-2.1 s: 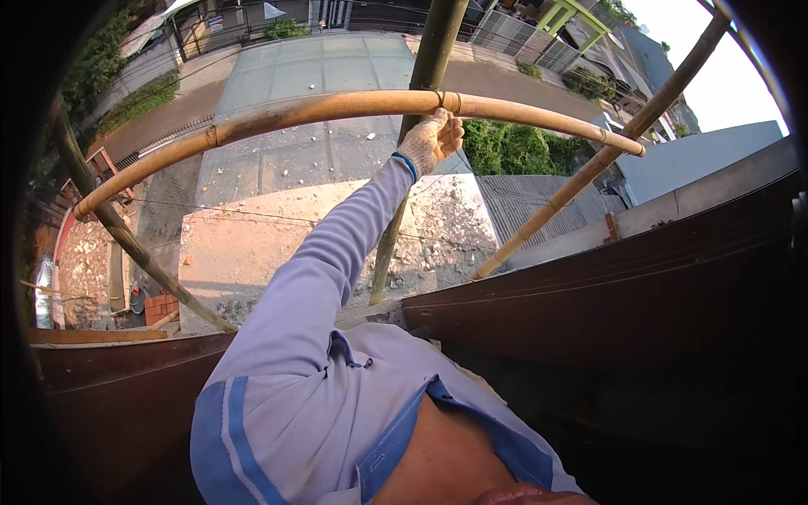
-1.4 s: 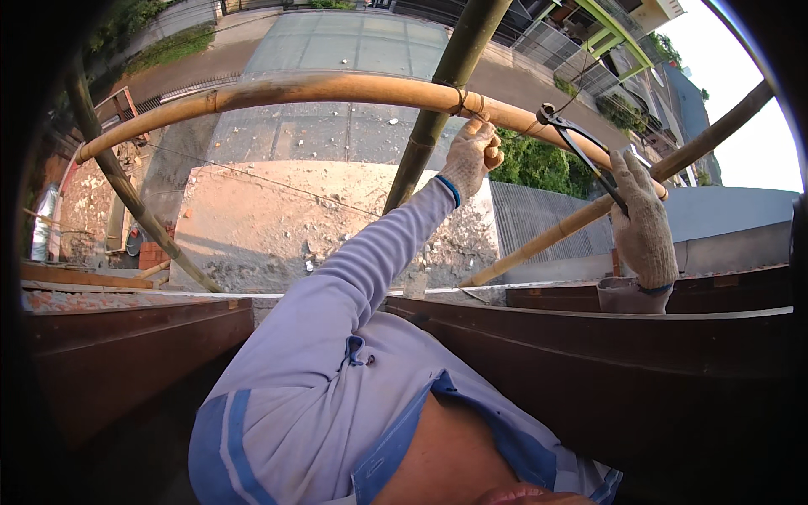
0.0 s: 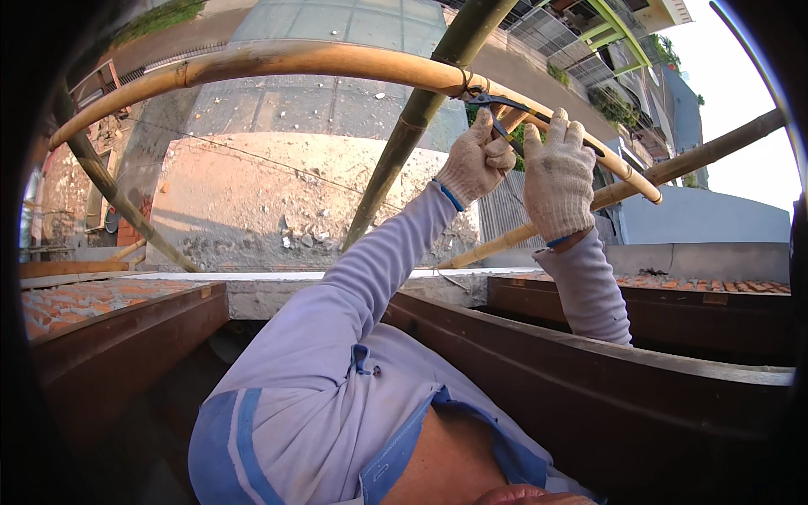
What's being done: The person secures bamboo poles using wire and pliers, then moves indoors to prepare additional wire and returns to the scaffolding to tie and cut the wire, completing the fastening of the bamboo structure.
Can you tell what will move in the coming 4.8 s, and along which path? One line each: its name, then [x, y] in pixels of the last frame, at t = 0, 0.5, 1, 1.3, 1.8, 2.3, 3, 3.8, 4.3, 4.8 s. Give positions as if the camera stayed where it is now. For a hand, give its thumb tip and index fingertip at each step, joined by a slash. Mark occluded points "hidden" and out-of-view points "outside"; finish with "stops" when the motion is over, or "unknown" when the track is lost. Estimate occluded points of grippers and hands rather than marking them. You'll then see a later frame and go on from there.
black pincer pliers: [515, 116] [503, 116] [508, 122] [500, 141] [506, 144] [508, 124] [506, 142] [502, 138] [499, 148] [497, 146]
left hand: [478, 108]/[503, 110] [477, 103]/[499, 107] [524, 113]/[527, 122] [486, 128]/[496, 145] [502, 99]/[512, 119] [510, 94]/[519, 113] [499, 100]/[508, 117] [505, 113]/[525, 123] [499, 103]/[502, 127] [501, 114]/[517, 128]
right hand: [540, 160]/[545, 124] [540, 156]/[541, 135] [537, 157]/[533, 130] [521, 195]/[497, 178] [535, 187]/[538, 147] [535, 155]/[536, 137] [512, 196]/[544, 154] [514, 180]/[520, 180] [504, 192]/[522, 178] [499, 188]/[487, 190]

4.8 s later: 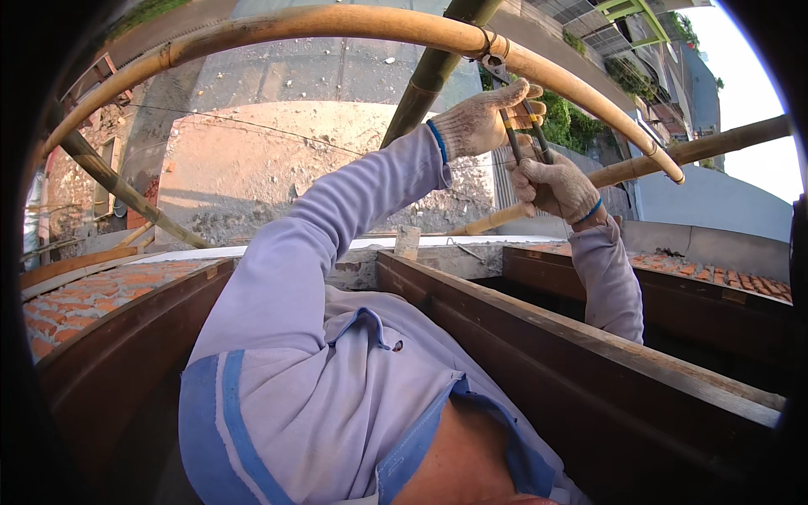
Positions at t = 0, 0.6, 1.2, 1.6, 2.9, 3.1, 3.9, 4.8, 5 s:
black pincer pliers: [518, 114] [504, 94] [503, 95] [490, 109] [487, 141] [517, 132] [593, 183] [480, 141] [507, 134]
left hand: [522, 80]/[539, 95] [526, 69]/[525, 91] [518, 74]/[516, 87] [498, 83]/[503, 99] [488, 108]/[505, 115] [493, 88]/[507, 103] [454, 209]/[445, 206] [400, 107]/[420, 112] [364, 124]/[374, 127]
right hand: [520, 160]/[507, 161] [507, 147]/[520, 137] [500, 162]/[501, 145] [509, 161]/[505, 140] [513, 152]/[491, 156] [533, 142]/[520, 144] [580, 210]/[585, 189] [476, 161]/[474, 144] [499, 147]/[507, 142]

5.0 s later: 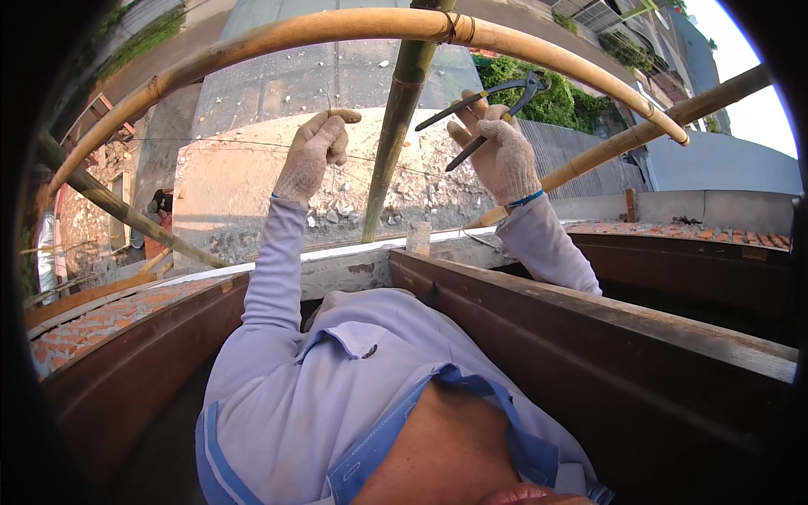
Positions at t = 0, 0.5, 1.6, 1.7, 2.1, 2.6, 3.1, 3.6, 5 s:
black pincer pliers: [490, 111] [437, 116] [431, 106] [430, 106] [426, 107] [432, 105] [428, 107] [426, 107] [469, 106]
left hand: [348, 124]/[361, 125] [429, 86]/[445, 94] [423, 78]/[437, 78] [422, 77]/[436, 78] [421, 76]/[436, 81] [424, 76]/[439, 77] [419, 78]/[434, 78] [417, 77]/[433, 78] [472, 68]/[479, 85]
right hand: [484, 125]/[491, 119] [442, 144]/[422, 110] [428, 130]/[422, 112] [426, 131]/[423, 116] [420, 131]/[424, 123] [426, 130]/[426, 120] [419, 131]/[422, 122] [421, 136]/[424, 127] [492, 138]/[474, 127]

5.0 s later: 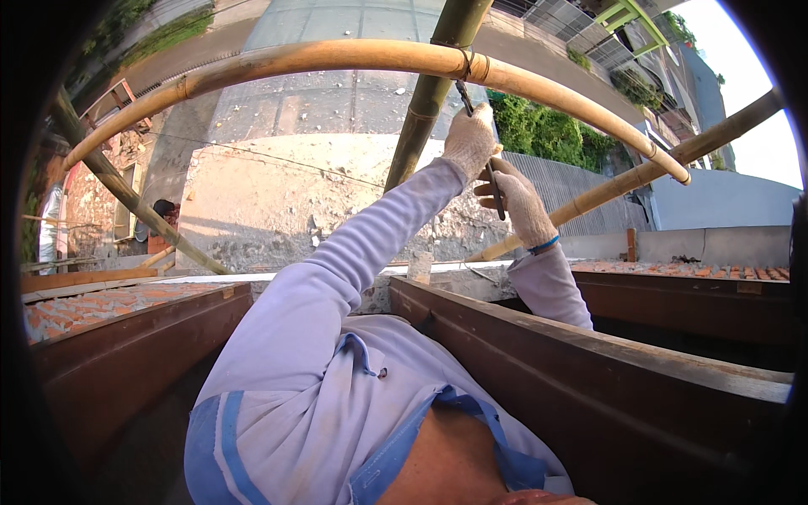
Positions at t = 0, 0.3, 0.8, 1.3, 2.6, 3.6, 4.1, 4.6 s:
black pincer pliers: [480, 141] [472, 138] [476, 120] [476, 135] [509, 164] [500, 105] [494, 122] [498, 131]
left hand: [485, 105]/[491, 121] [489, 116]/[479, 129] [489, 111]/[494, 127] [489, 115]/[496, 134] [399, 37]/[365, 53] [490, 69]/[512, 79] [485, 89]/[515, 98] [487, 82]/[508, 97]
right hand: [499, 174]/[483, 162] [470, 186]/[462, 178] [487, 183]/[491, 173] [483, 177]/[466, 185] [510, 225]/[503, 188] [519, 172]/[524, 124] [509, 181]/[509, 149] [511, 188]/[524, 173]

